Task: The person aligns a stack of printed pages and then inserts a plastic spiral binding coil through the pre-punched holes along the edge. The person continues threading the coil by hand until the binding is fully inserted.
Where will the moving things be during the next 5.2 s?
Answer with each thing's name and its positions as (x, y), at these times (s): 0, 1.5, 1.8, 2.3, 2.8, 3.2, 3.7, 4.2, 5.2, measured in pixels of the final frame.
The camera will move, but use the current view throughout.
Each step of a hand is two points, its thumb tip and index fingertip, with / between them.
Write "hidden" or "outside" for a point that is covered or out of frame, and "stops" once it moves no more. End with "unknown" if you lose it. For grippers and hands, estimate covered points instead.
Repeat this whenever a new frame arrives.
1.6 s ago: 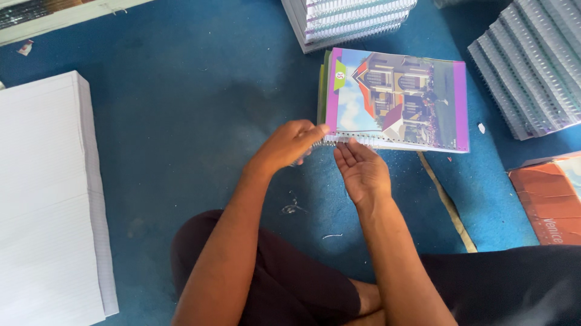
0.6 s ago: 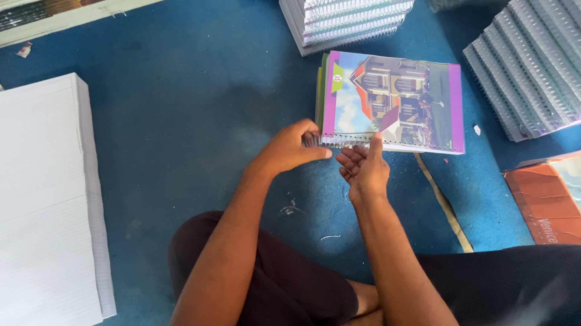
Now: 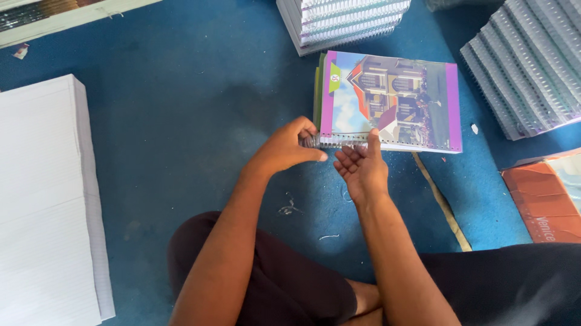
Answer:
left hand: (324, 153)/(316, 135) (325, 153)/(319, 137) (325, 141)/(318, 150) (322, 157)/(316, 138) (332, 139)/(331, 144) (325, 132)/(322, 132) (328, 129)/(327, 135) (334, 132)/(326, 139) (335, 138)/(333, 138)
right hand: (377, 132)/(352, 145) (358, 128)/(348, 144) (382, 142)/(355, 140) (381, 136)/(357, 148) (384, 127)/(352, 137) (372, 144)/(356, 137) (368, 142)/(359, 137) (371, 139)/(359, 134) (359, 139)/(355, 141)

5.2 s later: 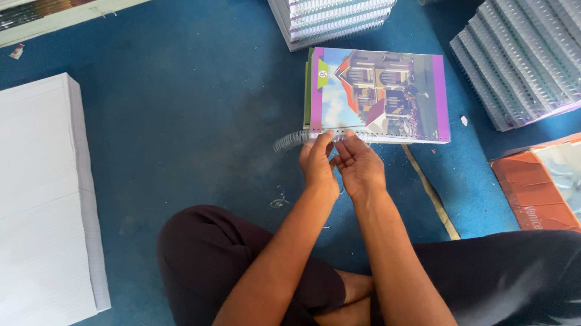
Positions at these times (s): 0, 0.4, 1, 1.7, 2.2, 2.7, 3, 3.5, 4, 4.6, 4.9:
right hand: (352, 134)/(349, 136) (373, 131)/(356, 139) (372, 122)/(353, 145) (375, 131)/(360, 136) (363, 138)/(360, 130) (367, 132)/(354, 134) (358, 138)/(354, 136) (381, 136)/(359, 138) (384, 136)/(361, 139) (385, 129)/(365, 133) (379, 137)/(367, 133)

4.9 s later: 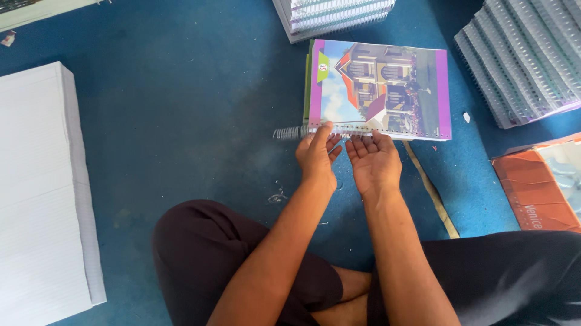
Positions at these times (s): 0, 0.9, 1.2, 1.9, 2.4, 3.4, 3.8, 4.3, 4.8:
right hand: (379, 133)/(367, 128) (360, 130)/(357, 130) (365, 124)/(355, 126) (365, 127)/(355, 134) (378, 138)/(362, 137) (379, 123)/(363, 126) (365, 126)/(358, 129) (358, 135)/(358, 127) (362, 119)/(352, 136)

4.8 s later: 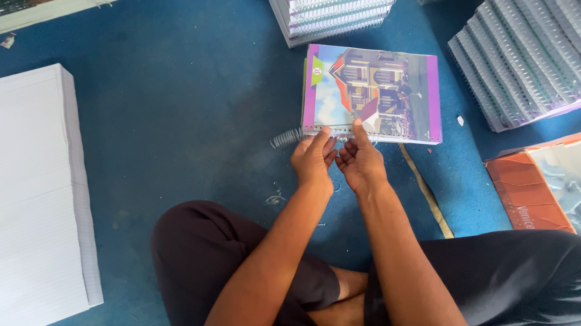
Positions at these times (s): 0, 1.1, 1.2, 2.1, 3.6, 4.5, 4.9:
right hand: (359, 122)/(349, 139) (382, 125)/(357, 140) (377, 130)/(362, 127) (361, 134)/(355, 134) (386, 133)/(368, 139) (358, 136)/(359, 133) (368, 125)/(357, 133)

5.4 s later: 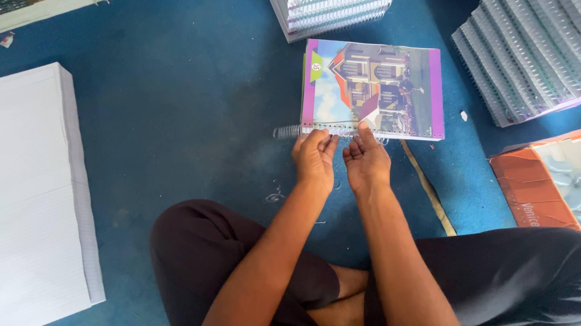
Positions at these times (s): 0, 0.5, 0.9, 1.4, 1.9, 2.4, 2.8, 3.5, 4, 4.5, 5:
right hand: (365, 123)/(361, 129) (372, 132)/(363, 132) (387, 130)/(368, 136) (392, 132)/(374, 134) (394, 122)/(365, 126) (380, 119)/(364, 133) (368, 130)/(362, 125) (370, 134)/(364, 129) (373, 125)/(364, 139) (393, 137)/(371, 139) (396, 124)/(370, 141)

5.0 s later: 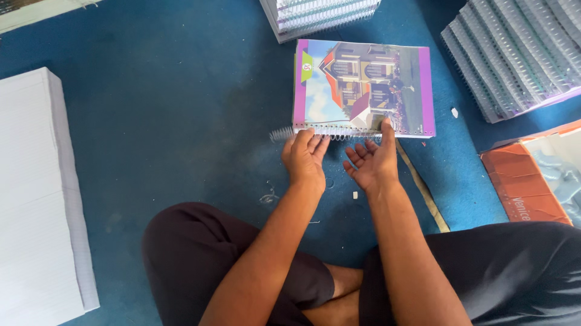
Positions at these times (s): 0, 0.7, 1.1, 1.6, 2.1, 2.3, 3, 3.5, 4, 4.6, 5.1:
left hand: (310, 127)/(311, 126) (313, 129)/(313, 127) (310, 122)/(314, 128) (314, 121)/(314, 134) (320, 124)/(318, 130) (317, 120)/(318, 133) (313, 127)/(312, 126) (314, 116)/(314, 130) (323, 126)/(322, 127) (321, 127)/(321, 128) (328, 127)/(326, 124)
right hand: (388, 122)/(364, 139) (372, 119)/(361, 136) (359, 132)/(355, 132) (366, 130)/(356, 125) (366, 121)/(356, 136) (390, 132)/(367, 131) (397, 122)/(372, 125) (381, 126)/(367, 122) (382, 118)/(363, 125) (369, 118)/(359, 137) (363, 124)/(356, 132)

